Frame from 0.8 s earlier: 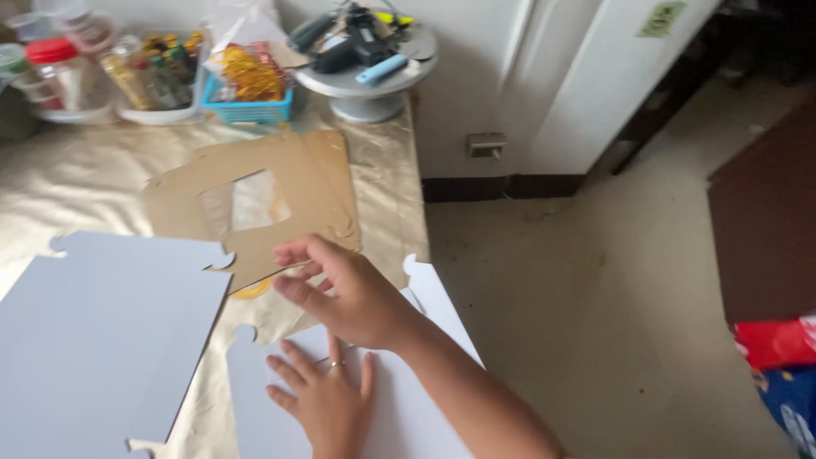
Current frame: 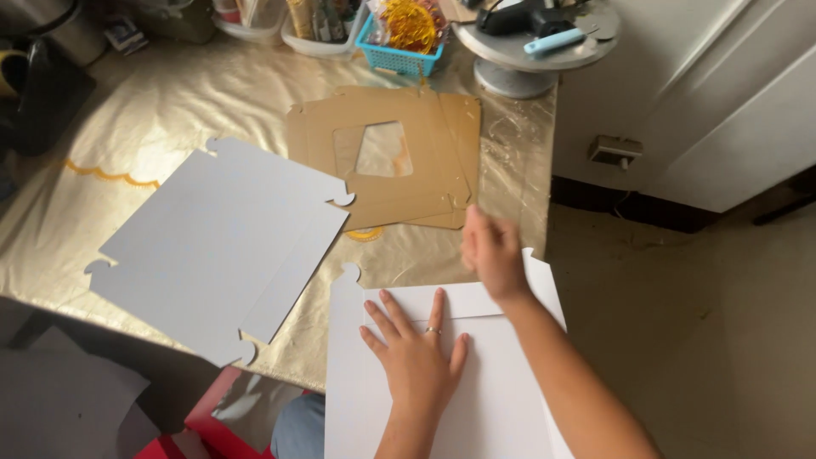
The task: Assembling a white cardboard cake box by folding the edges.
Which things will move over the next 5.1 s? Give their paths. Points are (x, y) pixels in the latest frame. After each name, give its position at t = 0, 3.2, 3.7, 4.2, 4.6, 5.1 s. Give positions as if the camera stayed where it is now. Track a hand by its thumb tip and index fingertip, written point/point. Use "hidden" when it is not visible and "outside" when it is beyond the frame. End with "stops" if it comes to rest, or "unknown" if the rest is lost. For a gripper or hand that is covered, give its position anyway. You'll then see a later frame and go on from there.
white cardboard cake box blank: (444, 395) (497, 350) (496, 354) (475, 355) (451, 383) (454, 386)
right hand: (475, 209)/(477, 246) (446, 250)/(453, 284) (445, 251)/(454, 286) (446, 250)/(453, 286) (504, 210)/(496, 250) (496, 227)/(502, 260)

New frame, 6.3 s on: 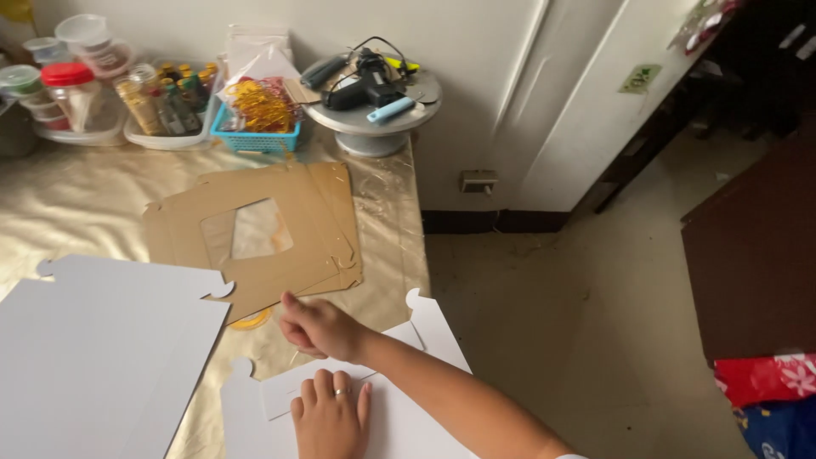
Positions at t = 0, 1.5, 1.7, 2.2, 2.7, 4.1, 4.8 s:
white cardboard cake box blank: (380, 431) (372, 442) (367, 452) (370, 455) (363, 446) (373, 454) (373, 457)
right hand: (287, 294)/(310, 339) (282, 382)/(333, 369) (275, 389)/(326, 366) (281, 365)/(329, 353) (290, 363)/(321, 354) (282, 370)/(311, 363) (393, 276)/(394, 302)

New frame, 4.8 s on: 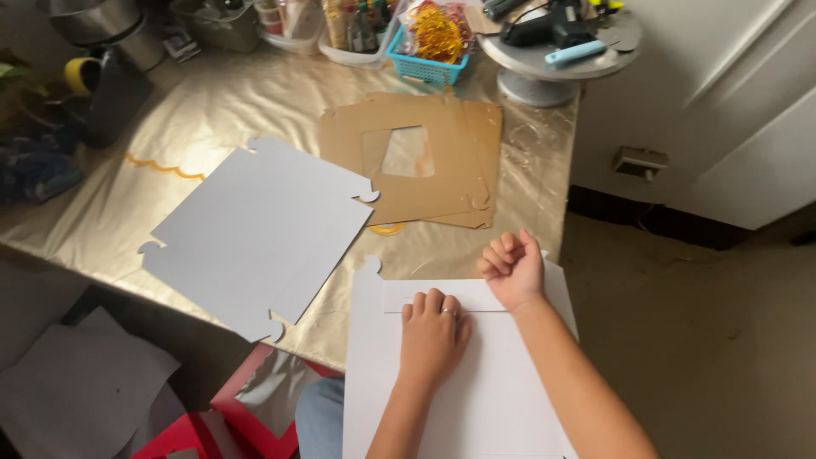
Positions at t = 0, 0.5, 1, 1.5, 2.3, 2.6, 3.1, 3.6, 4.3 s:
white cardboard cake box blank: (462, 382) (462, 386) (460, 377) (481, 356) (468, 382) (464, 382) (470, 391) (464, 394) (473, 369)
left hand: (467, 321)/(454, 317) (466, 323)/(454, 319) (426, 232)/(433, 257) (420, 246)/(428, 273) (389, 253)/(397, 277) (403, 259)/(411, 290) (401, 247)/(408, 276) (421, 242)/(428, 268) (384, 247)/(391, 270)
right hand: (522, 228)/(516, 253) (501, 232)/(507, 267) (492, 240)/(494, 276) (482, 227)/(487, 271) (478, 238)/(479, 271) (471, 230)/(475, 265) (449, 250)/(461, 279) (499, 230)/(496, 265) (514, 238)/(511, 271)

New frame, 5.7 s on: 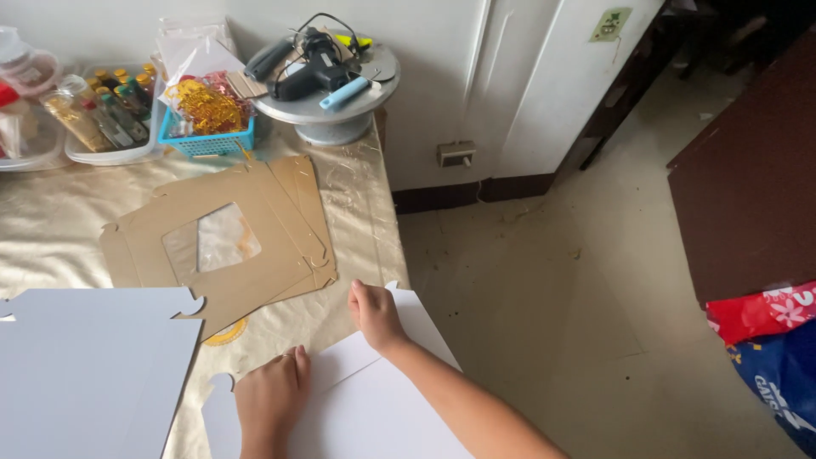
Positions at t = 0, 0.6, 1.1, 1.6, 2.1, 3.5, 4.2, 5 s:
white cardboard cake box blank: (370, 431) (374, 434) (370, 439) (371, 443) (366, 436) (362, 435) (375, 425) (418, 398)
left hand: (299, 354)/(296, 369) (319, 351)/(314, 372) (211, 387)/(221, 382) (226, 413)/(234, 407) (232, 415)/(237, 409) outside outside (417, 451)/(356, 418)
right hand: (357, 282)/(362, 313) (337, 284)/(342, 318) (312, 306)/(325, 325) outside (292, 378)/(276, 331) (282, 391)/(263, 344) (287, 368)/(271, 330) (308, 406)/(288, 381)

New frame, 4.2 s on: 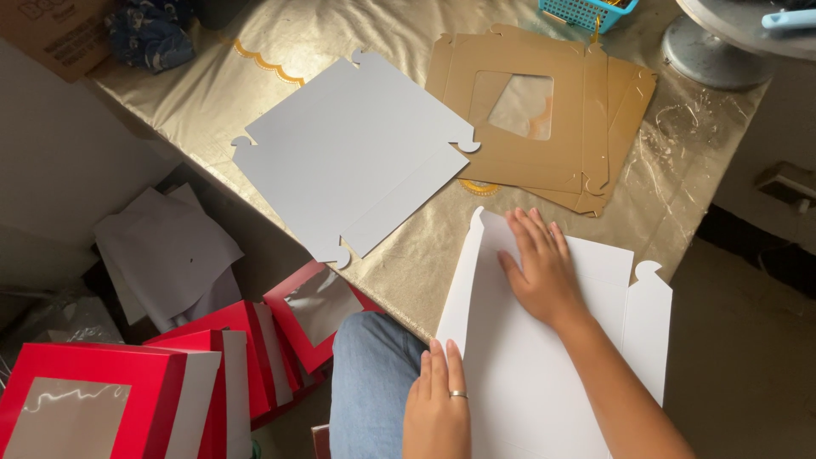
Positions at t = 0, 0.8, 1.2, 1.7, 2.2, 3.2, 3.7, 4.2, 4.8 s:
white cardboard cake box blank: (542, 363) (609, 381) (601, 384) (615, 380) (618, 368) (624, 367) (625, 365) (619, 373) (626, 381)
left hand: (452, 383)/(447, 345) (555, 415)/(524, 342) (555, 408)/(520, 338) (564, 403)/(526, 335) (577, 369)/(552, 302) (577, 373)/(549, 308) stops
right hand: (499, 256)/(507, 217) (505, 300)/(501, 267) (612, 229)/(577, 223) (567, 203)/(575, 230) (568, 199)/(570, 233) (559, 207)/(562, 241) (599, 190)/(594, 231) (562, 205)/(561, 236) (642, 180)/(625, 230)

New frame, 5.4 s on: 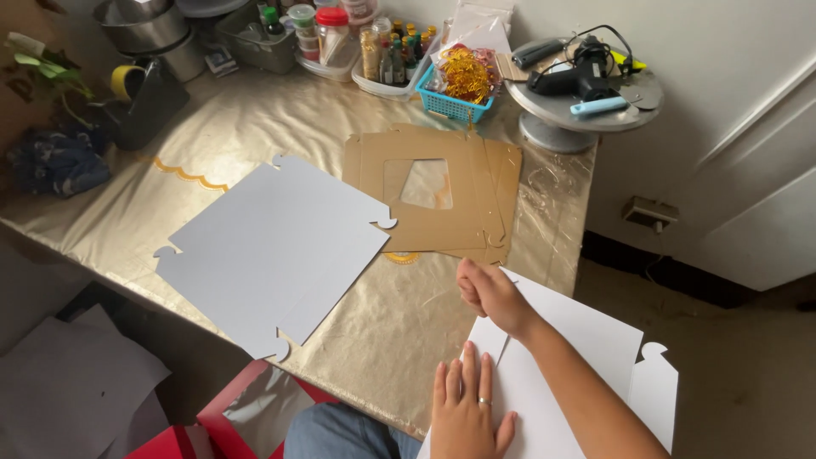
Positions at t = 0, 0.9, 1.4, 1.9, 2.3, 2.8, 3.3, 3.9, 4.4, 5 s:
white cardboard cake box blank: (551, 402) (554, 391) (553, 393) (555, 390) (545, 382) stops
left hand: (515, 412)/(481, 354) (469, 431)/(465, 415) (473, 440)/(464, 417) (425, 443)/(411, 456) (446, 415)/(441, 434) (445, 416)/(435, 431) outside/(450, 406) outside/(453, 408) (508, 446)/(457, 387) (516, 436)/(462, 373)
right hand: (468, 260)/(476, 288) (455, 284)/(467, 306) (456, 306)/(468, 328) (449, 309)/(466, 332) (472, 317)/(491, 338) (418, 371)/(438, 384) (440, 331)/(452, 353) (435, 325)/(450, 347) (447, 317)/(463, 334) (480, 274)/(498, 297)

